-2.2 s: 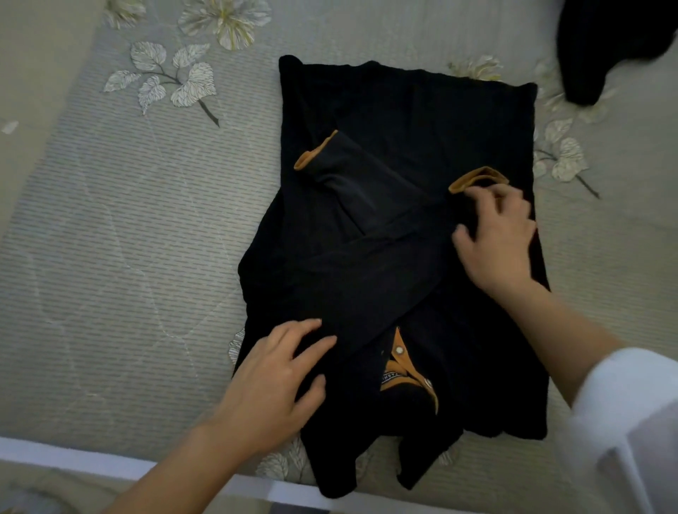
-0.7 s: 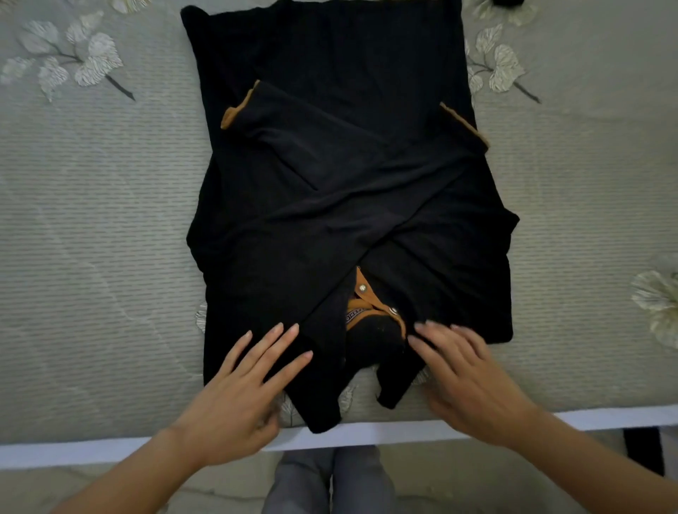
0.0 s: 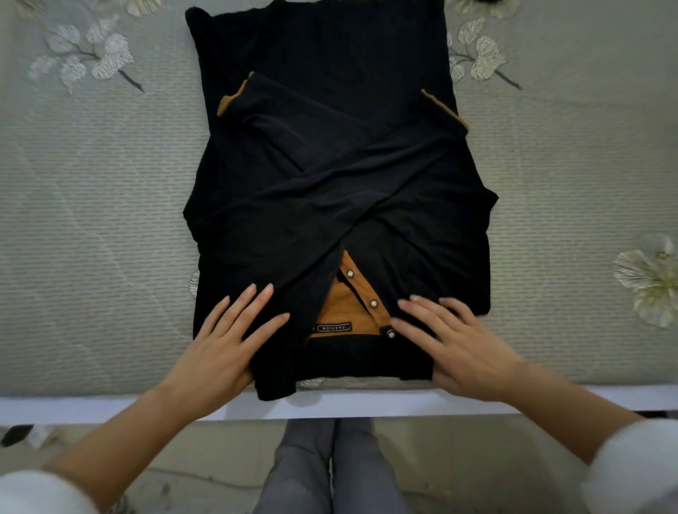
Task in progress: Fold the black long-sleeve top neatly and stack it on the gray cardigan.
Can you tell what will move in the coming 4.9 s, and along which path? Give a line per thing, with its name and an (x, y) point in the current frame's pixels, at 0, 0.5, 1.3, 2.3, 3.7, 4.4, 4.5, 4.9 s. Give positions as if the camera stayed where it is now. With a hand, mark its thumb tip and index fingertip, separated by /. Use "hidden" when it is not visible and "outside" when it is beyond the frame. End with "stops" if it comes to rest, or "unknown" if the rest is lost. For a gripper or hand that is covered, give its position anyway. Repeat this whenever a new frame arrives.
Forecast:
black long-sleeve top with orange trim: (339, 191) (343, 186) (340, 190) (346, 153) (311, 192) (270, 174) (249, 173) (212, 196)
left hand: (253, 363)/(280, 315) (291, 309)/(273, 330) (233, 174)/(248, 159) (225, 142)/(195, 135) (473, 306)/(424, 248) (308, 220)/(322, 196) (255, 224)/(271, 188) (130, 269)/(157, 252)
right hand: (438, 374)/(400, 320) (449, 311)/(407, 301) (428, 151)/(426, 148) (445, 113)/(447, 103) (420, 150)/(435, 166) (364, 107)/(370, 94) (327, 85)/(334, 73) (196, 94)/(210, 71)

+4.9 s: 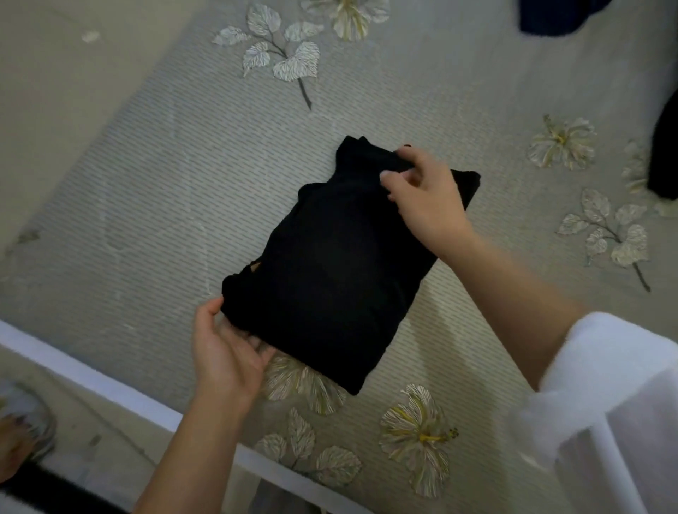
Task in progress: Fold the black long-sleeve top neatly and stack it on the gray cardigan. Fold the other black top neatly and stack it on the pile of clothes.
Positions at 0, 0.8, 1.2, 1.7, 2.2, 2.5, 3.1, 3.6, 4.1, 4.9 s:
black long-sleeve top with orange trim: (339, 265) (342, 290) (338, 307) (337, 305) (339, 324) (427, 379) outside outside outside outside
left hand: (228, 296)/(256, 284) (266, 304)/(245, 285) (313, 304)/(291, 260) (276, 313)/(217, 274) (259, 326)/(250, 307) (330, 365)/(325, 323) outside outside outside outside
right hand: (382, 170)/(398, 146) (421, 269)/(435, 271) (366, 305)/(371, 261) (430, 279)/(469, 260) (431, 324)/(435, 312) (568, 439)/(559, 406) outside outside outside outside

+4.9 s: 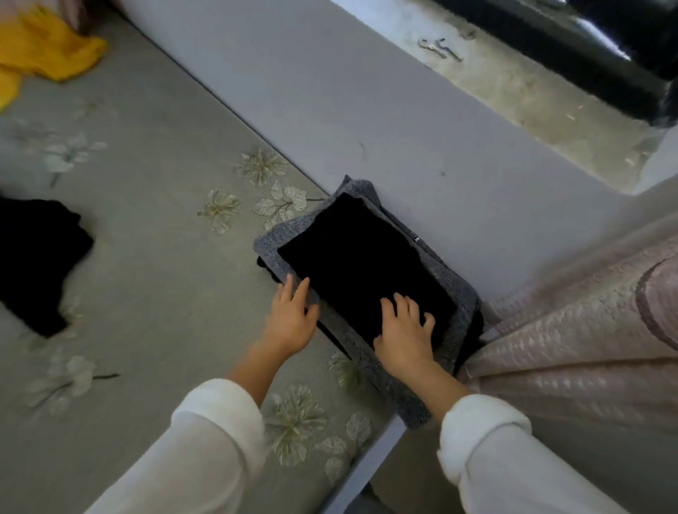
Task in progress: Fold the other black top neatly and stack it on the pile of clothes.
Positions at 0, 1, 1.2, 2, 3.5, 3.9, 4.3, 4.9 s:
black long-sleeve top with orange trim: (362, 265) hidden hidden hidden (285, 472) stops
plain black crew-neck sweater: (36, 252) (36, 252) (36, 252) (66, 323) outside outside outside (37, 489)
left hand: (315, 302)/(305, 275) (41, 411)/(7, 408) (35, 407)/(6, 403) (19, 414)/(9, 405) outside outside outside outside
right hand: (376, 332)/(384, 292) (120, 366)/(116, 340) (72, 340)/(70, 307) (111, 396)/(91, 395) outside outside unknown

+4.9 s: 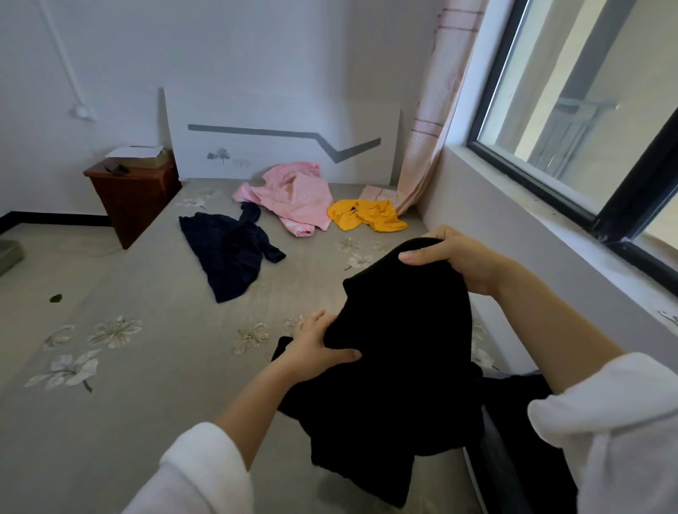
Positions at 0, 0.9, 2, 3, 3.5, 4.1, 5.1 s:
plain black crew-neck sweater: (392, 371) (360, 372) (339, 338) (315, 323) (304, 254) (294, 394) (296, 431)
left hand: (354, 350)/(349, 315) (351, 264)/(356, 272) (218, 232)/(226, 259) (165, 255)/(153, 258) (206, 235)/(217, 214) (190, 470)/(196, 454) outside
right hand: (402, 259)/(402, 269) (401, 289)/(403, 271) (418, 250)/(410, 255) (437, 261)/(440, 268) (419, 233)/(407, 227) (393, 446)/(381, 421) outside

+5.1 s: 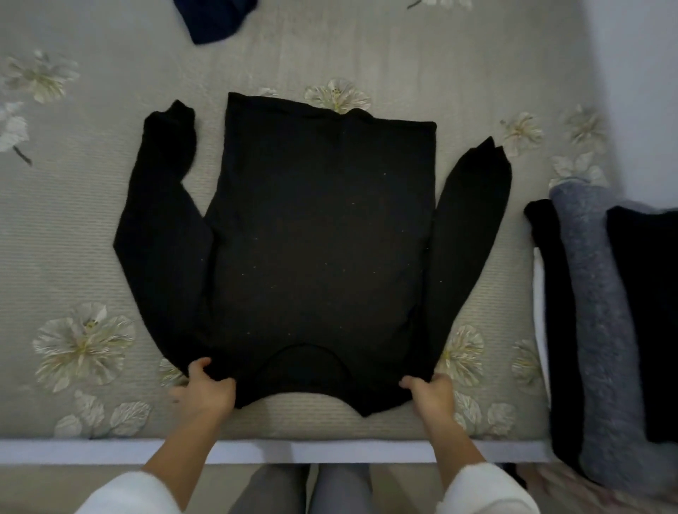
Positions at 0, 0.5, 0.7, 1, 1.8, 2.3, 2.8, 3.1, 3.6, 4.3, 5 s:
plain black crew-neck sweater: (321, 249) (317, 245) (315, 250) (322, 253) (310, 252) (308, 251) (307, 251) (304, 254) (309, 239) (281, 235) (276, 236)
left hand: (229, 382)/(207, 363) (408, 327)/(397, 291) (416, 337)/(398, 297) (419, 338)/(399, 295) (412, 371)/(409, 355) (367, 343)/(376, 322) (375, 359)/(402, 331) (390, 381)/(413, 353) (222, 294)/(235, 284) (84, 254)/(94, 240) (169, 235)/(168, 213)
right hand: (399, 383)/(412, 380) (464, 280)/(463, 287) (470, 244)/(480, 255) (506, 213)/(492, 209) (350, 253)/(343, 223) (388, 276)/(398, 238) (431, 272)/(440, 258) (412, 293)/(417, 271) (287, 272)/(290, 243) (195, 275)/(192, 243) (261, 223)/(255, 223)

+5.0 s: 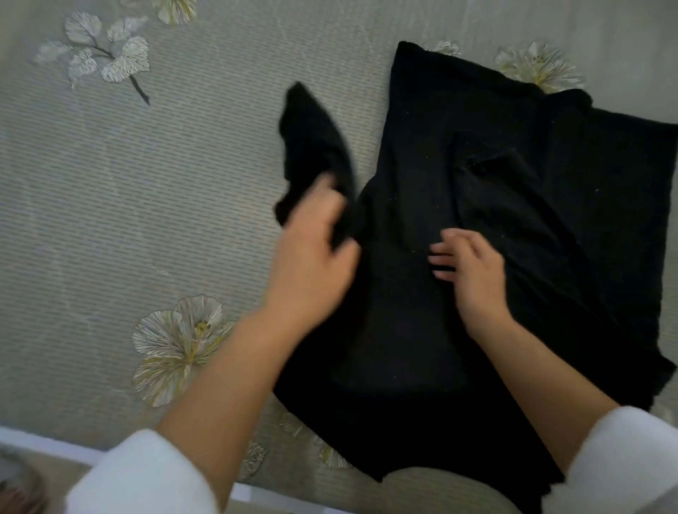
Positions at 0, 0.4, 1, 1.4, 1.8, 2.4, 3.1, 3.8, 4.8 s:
plain black crew-neck sweater: (498, 270) (492, 284) (486, 283) (487, 282) (487, 281) (484, 287) (494, 297) (493, 418) (471, 312)
left hand: (347, 241)/(349, 209) (371, 372)/(399, 327) (363, 354)/(381, 295) (347, 381)/(375, 325) (391, 397)/(399, 366) (391, 359)/(393, 307) (337, 462)/(371, 407) outside (420, 171)/(408, 149)
right hand: (444, 236)/(435, 234) (436, 245)/(462, 232) (541, 256)/(533, 247) (611, 236)/(608, 238) (606, 274)/(637, 275) (521, 300)/(564, 257) outside/(574, 443) outside (631, 258)/(651, 246)

